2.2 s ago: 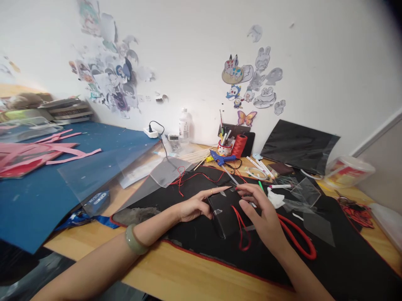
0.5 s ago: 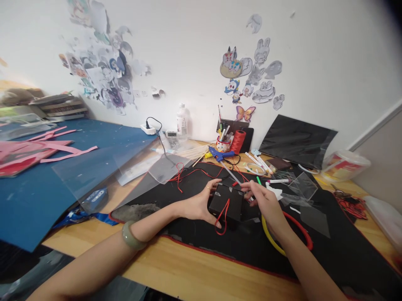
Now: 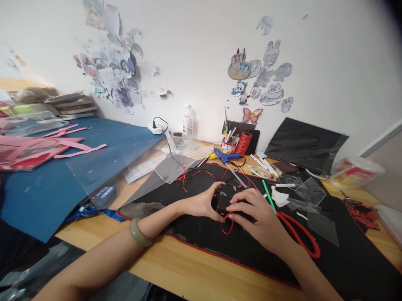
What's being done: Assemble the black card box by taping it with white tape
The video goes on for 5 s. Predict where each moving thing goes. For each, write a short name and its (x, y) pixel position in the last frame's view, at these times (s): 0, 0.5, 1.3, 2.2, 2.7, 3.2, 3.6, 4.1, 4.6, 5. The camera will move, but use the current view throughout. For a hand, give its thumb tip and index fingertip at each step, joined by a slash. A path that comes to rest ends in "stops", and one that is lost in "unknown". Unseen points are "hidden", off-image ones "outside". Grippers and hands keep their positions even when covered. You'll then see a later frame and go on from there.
black card box with red string loop: (229, 201) (235, 185) (298, 183) (396, 197) (324, 182) (315, 186) (322, 179) (278, 189) (257, 187) (269, 195)
thin wooden stick: hidden hidden hidden hidden hidden (204, 141) (249, 153) (246, 162) (226, 164) (224, 166)
left hand: (224, 224)/(229, 185) (226, 206)/(218, 166) (218, 177)/(219, 173) (270, 277)/(279, 287) (214, 158)/(212, 154) (213, 144)/(210, 141) (249, 153)/(244, 161) (265, 158)/(260, 158) (270, 150)/(280, 140) (267, 149)/(276, 144)
right hand: (237, 213)/(228, 210) (256, 141)/(254, 144) (353, 123)/(348, 130) outside (377, 134)/(379, 129) (362, 133)/(361, 129) (348, 131)/(338, 131) (294, 144)/(288, 141) (274, 153)/(273, 146) (273, 153)/(273, 142)

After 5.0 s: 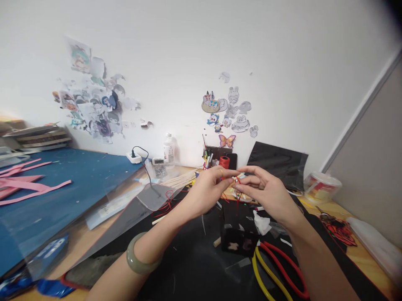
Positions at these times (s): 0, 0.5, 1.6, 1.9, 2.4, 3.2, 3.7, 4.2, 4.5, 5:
black card box with red string loop: (239, 230) (229, 217) (233, 232) (232, 216) (223, 231) (230, 219) (236, 226) (217, 204) (221, 218) (227, 217)
thin wooden stick: (195, 200) (194, 196) (195, 195) (195, 196) (198, 195) (187, 192) (200, 190) (191, 190) (193, 191) (194, 191)
left hand: (233, 179)/(240, 172) (233, 176)/(230, 179) (232, 177)/(233, 178) (232, 178)/(234, 177) (236, 180)/(235, 181) (230, 179)/(230, 180) (237, 186)/(235, 187) (231, 175)/(232, 173) stops
right hand: (236, 184)/(238, 172) (233, 186)/(235, 183) (235, 183)/(229, 185) (235, 182)/(233, 181) (234, 182)/(232, 181) (239, 182)/(233, 181) (237, 182)/(236, 183) (231, 181)/(232, 181) (230, 183)/(229, 186) (234, 182)/(234, 185)

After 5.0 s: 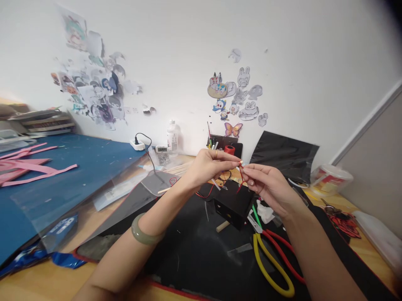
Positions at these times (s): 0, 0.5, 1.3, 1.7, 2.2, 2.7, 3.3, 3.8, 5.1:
black card box with red string loop: (234, 205) (241, 215) (221, 203) (228, 204) (231, 204) (224, 207) (245, 196) (248, 199) (240, 211)
thin wooden stick: (200, 178) (197, 174) (193, 174) (189, 173) (184, 168) (191, 168) (209, 157) (208, 156) (196, 174)
left hand: (240, 164)/(241, 161) (240, 175)/(241, 174) (235, 163)/(240, 161) (234, 164)/(235, 162) (230, 164)/(234, 162) (237, 172)/(237, 167) (220, 160)/(221, 159) (220, 157)/(222, 157) (235, 168)/(239, 165)
right hand: (243, 169)/(242, 173) (242, 171)/(242, 175) (236, 169)/(233, 162) (229, 175)/(226, 181) (228, 177)/(228, 186) (238, 170)/(238, 167) (260, 158)/(254, 157) (250, 165)/(248, 156) (245, 166)/(239, 164)

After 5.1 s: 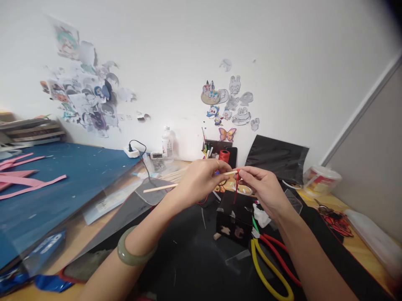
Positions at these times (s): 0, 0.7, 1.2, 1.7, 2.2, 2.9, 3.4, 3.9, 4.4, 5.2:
black card box with red string loop: (235, 217) (231, 222) (221, 212) (220, 215) (224, 220) (222, 217) (228, 218) (225, 211) (221, 234) (194, 260)
thin wooden stick: (191, 181) (185, 182) (186, 184) (184, 182) (181, 183) (184, 182) (183, 183) (186, 185) (181, 184) (153, 209)
left hand: (229, 175)/(233, 171) (231, 174)/(234, 171) (233, 174)/(234, 171) (229, 173)/(231, 170) (227, 169)/(228, 167) (228, 172)/(230, 171) (229, 177)/(229, 173) (234, 177)/(232, 175) (227, 182)/(227, 181) (205, 218)/(208, 215)
right hand: (239, 172)/(233, 170) (232, 181)/(228, 177) (231, 180)/(227, 179) (229, 180)/(228, 178) (230, 178)/(229, 174) (230, 178)/(230, 172) (225, 183)/(222, 189) (227, 184)/(220, 186) (210, 212)/(207, 205) (192, 257)/(188, 227)

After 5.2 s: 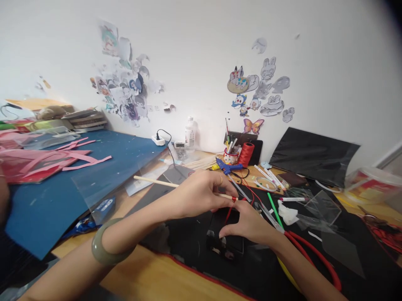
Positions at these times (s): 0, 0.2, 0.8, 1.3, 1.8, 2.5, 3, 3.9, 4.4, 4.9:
black card box with red string loop: (226, 236) (232, 241) (241, 262) (226, 241) (220, 223) stops
thin wooden stick: (186, 188) (183, 186) (185, 188) (185, 190) (184, 188) (182, 187) (180, 189) (182, 198) (190, 202) (191, 201)
left hand: (235, 202)/(237, 200) (233, 198)/(235, 197) (238, 203)/(241, 203) (237, 207)/(241, 208) (230, 198)/(239, 196) (230, 194)/(234, 191) (229, 197)/(227, 193) (230, 194)/(237, 191) (232, 192)/(232, 187) (231, 189)/(231, 186)
right hand: (218, 236)/(213, 210) (224, 232)/(220, 195) (249, 227)/(234, 209) (243, 266)/(230, 226) (241, 208)/(238, 189) (239, 192)/(235, 190) (233, 197)/(230, 197) (232, 189)/(232, 182) (228, 190)/(229, 187) (230, 190)/(230, 192)

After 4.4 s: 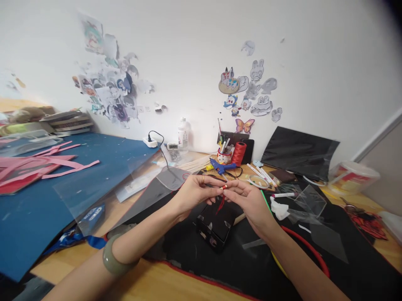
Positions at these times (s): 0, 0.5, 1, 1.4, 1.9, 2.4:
thin wooden stick: (185, 205) (186, 204) (186, 205) (179, 200) (179, 195) (189, 194)
blue hot glue gun: (221, 168) (221, 168) (221, 168) (218, 167) (218, 167) (247, 158)
left hand: (227, 192)/(227, 187) (226, 190)/(225, 186) (226, 190)/(223, 189) (214, 184)/(213, 185) (206, 180)/(205, 183) (212, 181)/(210, 184)
right hand: (223, 191)/(224, 188) (225, 190)/(224, 192) (224, 195)/(221, 196) (224, 171)/(224, 167) (220, 168)/(220, 163) (244, 164)/(244, 159)

